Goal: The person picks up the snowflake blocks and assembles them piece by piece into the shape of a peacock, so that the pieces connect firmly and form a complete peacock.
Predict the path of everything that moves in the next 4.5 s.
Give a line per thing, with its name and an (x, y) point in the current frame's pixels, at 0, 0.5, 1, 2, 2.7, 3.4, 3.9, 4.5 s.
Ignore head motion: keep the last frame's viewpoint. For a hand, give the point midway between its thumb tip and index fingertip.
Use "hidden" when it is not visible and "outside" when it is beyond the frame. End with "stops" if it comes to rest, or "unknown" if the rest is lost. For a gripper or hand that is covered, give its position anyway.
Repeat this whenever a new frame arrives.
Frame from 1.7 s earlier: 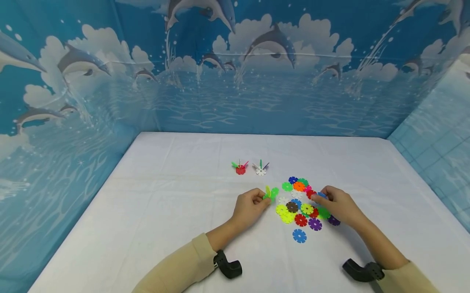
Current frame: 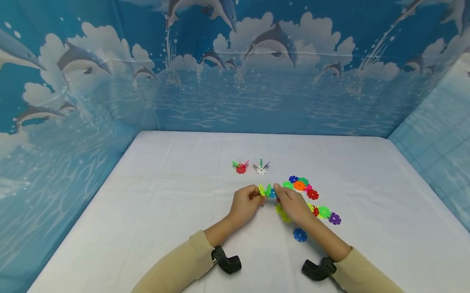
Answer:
green and yellow snowflake block assembly: (266, 192) (249, 176) (238, 171) (225, 168) stops
light blue snowflake block: (273, 194) (256, 172) (245, 169) (230, 165) stops
bright green snowflake block: (288, 186) (288, 186) (288, 186) (288, 186) (286, 184) (268, 196) (263, 199) (263, 200)
orange snowflake block: (299, 186) (299, 186) (299, 186) (299, 186) (299, 184) (278, 192) (270, 200) (272, 199)
left hand: (271, 197) (256, 179) (244, 175) (236, 171) (295, 184) (275, 196) (271, 202) (273, 203)
right hand: (284, 193) (309, 191) (317, 193) (325, 188) (307, 186) (287, 193) (280, 199) (283, 193)

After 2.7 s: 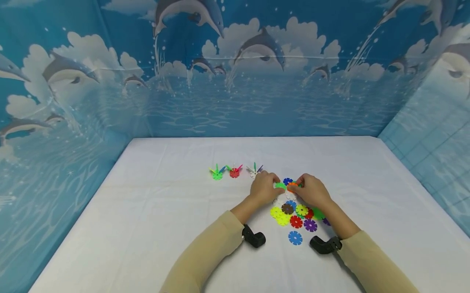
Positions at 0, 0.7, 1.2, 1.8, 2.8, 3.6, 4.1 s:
bright green snowflake block: (280, 186) (262, 199) (257, 202) (257, 204) (256, 201) (256, 200) (255, 205)
orange snowflake block: (292, 186) (272, 195) (264, 204) (265, 203) (260, 195) (261, 195) (260, 200)
teal green snowflake block: (296, 184) (296, 184) (296, 184) (296, 184) (295, 184) (265, 202) hidden
left hand: (288, 186) (270, 199) (266, 205) (267, 206) (263, 204) (265, 204) (265, 209)
right hand: (301, 187) (281, 196) (274, 202) (277, 196) (301, 187) (271, 199) (271, 202)

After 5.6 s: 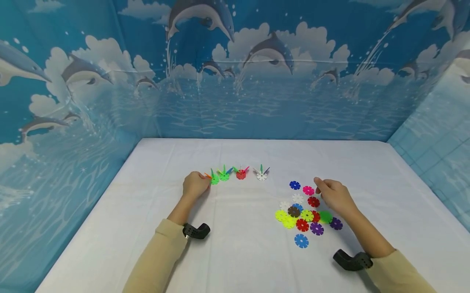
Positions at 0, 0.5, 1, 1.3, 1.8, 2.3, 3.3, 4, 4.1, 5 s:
dark blue snowflake block: (295, 186) (295, 186) (295, 185) (294, 183) (291, 183) (284, 189) (265, 204) (261, 201) (261, 202) (262, 205)
pink snowflake block: (308, 190) (308, 190) (308, 189) (309, 188) (306, 188) (293, 192) (272, 202) (260, 193) (261, 193) (266, 201)
left hand: (214, 181) (268, 186) (301, 181) (305, 182) (301, 184) (293, 191) (274, 208) (267, 204) (268, 204) (269, 209)
right hand: (322, 186) (320, 188) (316, 192) (317, 193) (313, 193) (301, 191) (292, 196) (317, 200) (312, 199) (279, 204)

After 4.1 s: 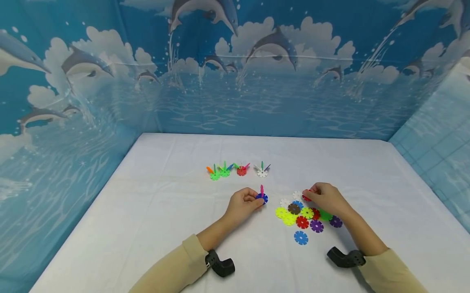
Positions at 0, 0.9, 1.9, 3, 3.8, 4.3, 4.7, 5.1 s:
dark blue snowflake block: (262, 199) (263, 202) (281, 174) stops
pink snowflake block: (262, 190) (267, 198) (280, 166) (276, 168) stops
red snowflake block: (307, 195) hidden (285, 167) (282, 169) stops
white snowflake block: (285, 203) (285, 203) (285, 203) (283, 200) (276, 193) (269, 207) stops
white snowflake block: (297, 195) (297, 195) (297, 195) (297, 195) (301, 190) (278, 205) (276, 213) (278, 210)
left hand: (268, 201) (270, 206) (287, 175) (291, 197) (287, 199) (278, 212) stops
right hand: (313, 196) (279, 201) (311, 196) (309, 195) (301, 194) (288, 206) (282, 210) (289, 208)

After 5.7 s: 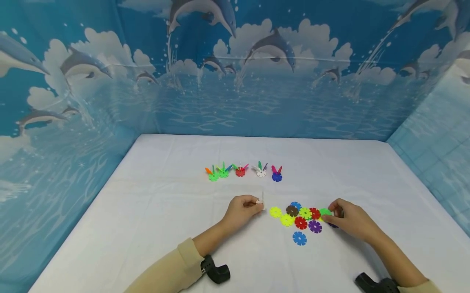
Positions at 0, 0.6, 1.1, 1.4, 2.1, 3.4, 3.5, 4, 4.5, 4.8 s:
bright green snowflake block: (326, 213) (304, 201) (271, 205) (271, 207) hidden (269, 201) stops
purple snowflake block: (333, 224) (333, 224) (333, 224) (333, 224) (333, 224) (332, 221) (333, 218) (336, 218) (291, 208) (277, 207)
right hand: (333, 214) (308, 207) (280, 205) (278, 205) (279, 205) (339, 224) (339, 224) (338, 218) (299, 207) (283, 204)

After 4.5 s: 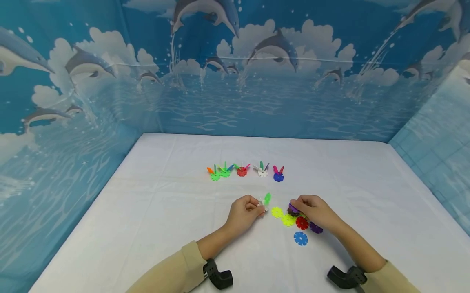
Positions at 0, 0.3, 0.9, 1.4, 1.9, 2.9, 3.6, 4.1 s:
purple snowflake block: (293, 208) (278, 207) (277, 207) (275, 207) (273, 202) (271, 200) (267, 200) (271, 201)
yellow snowflake block: (307, 214) (307, 214) (307, 214) (306, 213) (306, 212) (278, 206) (270, 208) (273, 211)
right hand: (301, 208) (285, 205) (279, 204) (287, 203) (311, 214) (285, 205) stops

